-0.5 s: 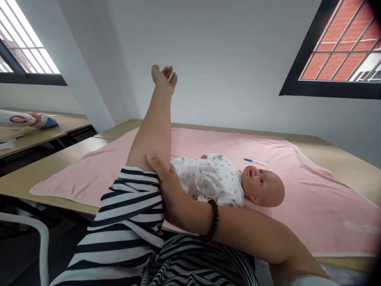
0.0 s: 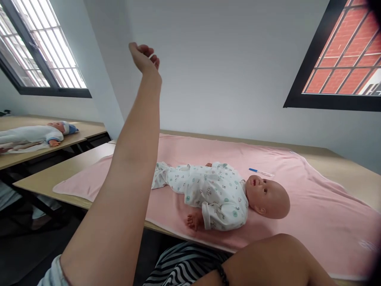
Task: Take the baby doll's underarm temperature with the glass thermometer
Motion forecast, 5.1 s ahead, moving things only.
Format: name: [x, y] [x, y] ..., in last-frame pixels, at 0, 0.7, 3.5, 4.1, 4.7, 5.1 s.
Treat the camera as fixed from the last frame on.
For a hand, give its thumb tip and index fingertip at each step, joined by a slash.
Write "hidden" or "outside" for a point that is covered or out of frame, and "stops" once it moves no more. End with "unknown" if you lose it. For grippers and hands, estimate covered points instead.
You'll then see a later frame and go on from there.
left hand: [146, 27]/[169, 51] [327, 207]/outside unknown

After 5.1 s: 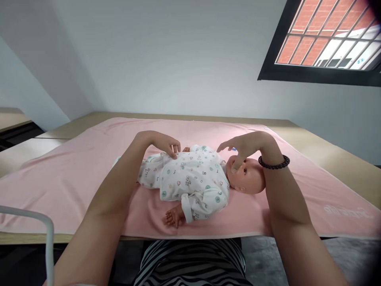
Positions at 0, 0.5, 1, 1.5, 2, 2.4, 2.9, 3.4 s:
glass thermometer with blue cap: [236, 150] [236, 150] [241, 138] [227, 93] [194, 94] [200, 91] [240, 100] [309, 41]
left hand: [177, 159]/[181, 154] [168, 139]/[169, 136] [173, 114]/[172, 118] [200, 101]/[215, 85] [157, 98]/[161, 77] [167, 99]/[170, 78] unknown

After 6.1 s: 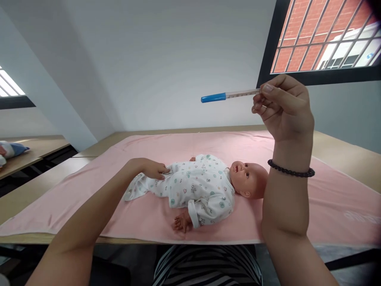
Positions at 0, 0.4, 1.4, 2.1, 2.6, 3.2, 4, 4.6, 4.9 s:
glass thermometer with blue cap: [231, 95] [231, 97] [233, 103] [228, 97] [213, 105] [218, 104] [219, 105] [216, 99] [222, 99]
left hand: [165, 180]/[170, 172] [160, 188]/[169, 179] [151, 173]/[155, 165] [159, 180]/[164, 174] [147, 175]/[155, 163] [177, 110]/[176, 103] [146, 99]/[142, 102] [150, 99]/[149, 105] [149, 100]/[150, 106]
right hand: [262, 90]/[270, 91] [259, 90]/[266, 92] [265, 90]/[273, 91] [260, 87]/[264, 87] [239, 93]/[244, 93] [237, 91]/[240, 91] [234, 97]/[247, 99] [242, 94]/[250, 100] [247, 94]/[253, 99]

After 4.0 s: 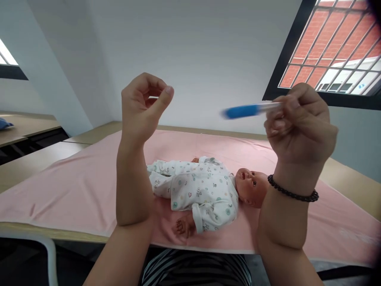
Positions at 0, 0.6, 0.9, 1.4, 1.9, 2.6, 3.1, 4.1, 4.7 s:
glass thermometer with blue cap: [256, 110] [245, 103] [252, 104] [254, 101] [226, 109] [227, 111] [223, 111] [222, 112] [222, 115]
left hand: [177, 91]/[168, 94] [179, 92]/[175, 98] [179, 93]/[178, 99] [191, 98]/[184, 91] [210, 116]/[201, 105] [204, 111]/[204, 107] [202, 116]/[202, 106] [204, 117]/[201, 113] [205, 118]/[199, 111]
right hand: [280, 104]/[289, 109] [277, 102]/[279, 110] [282, 103]/[282, 110] [274, 102]/[276, 109] [262, 104]/[267, 110] [264, 109]/[274, 115] [258, 114]/[264, 115] [253, 124]/[260, 116] [257, 121]/[261, 118]

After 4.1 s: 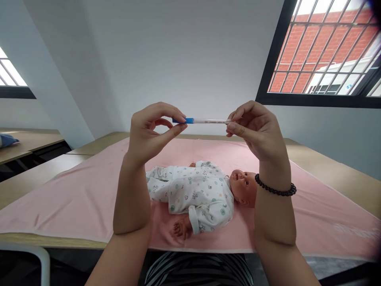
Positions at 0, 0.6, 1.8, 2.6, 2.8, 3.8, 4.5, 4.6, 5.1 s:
glass thermometer with blue cap: [202, 121] [202, 122] [232, 164] stops
white patterned baby shirt: [201, 193] [201, 193] [201, 193] [202, 193] [205, 194] [207, 193] [206, 193] [207, 193] [209, 192]
left hand: [189, 125]/[186, 122] [189, 126]/[184, 120] [219, 179]/[218, 180] [215, 179]/[216, 179] [215, 179]/[218, 180] [205, 179]/[205, 180] [206, 175]/[202, 181] [207, 175]/[205, 181] [211, 182]/[206, 190]
right hand: [228, 129]/[236, 122] [231, 126]/[237, 123] [243, 155]/[243, 155] [224, 177]/[219, 179] [225, 178]/[221, 181] [221, 176]/[210, 176] [214, 178]/[214, 183] [213, 178]/[214, 182] [214, 178]/[219, 183]

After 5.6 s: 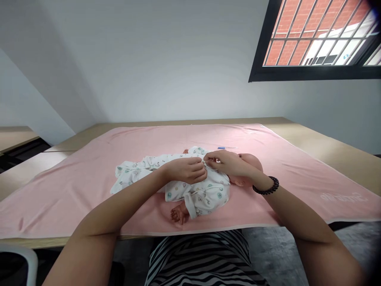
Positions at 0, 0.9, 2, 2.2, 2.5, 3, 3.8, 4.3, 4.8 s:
left hand: [204, 171]/[202, 179] [200, 167]/[196, 174] [180, 164]/[178, 165] [177, 164]/[176, 165] [182, 159]/[183, 162] [186, 164]/[182, 169] [189, 168]/[184, 166] [187, 167]/[184, 168] [185, 170]/[185, 172]

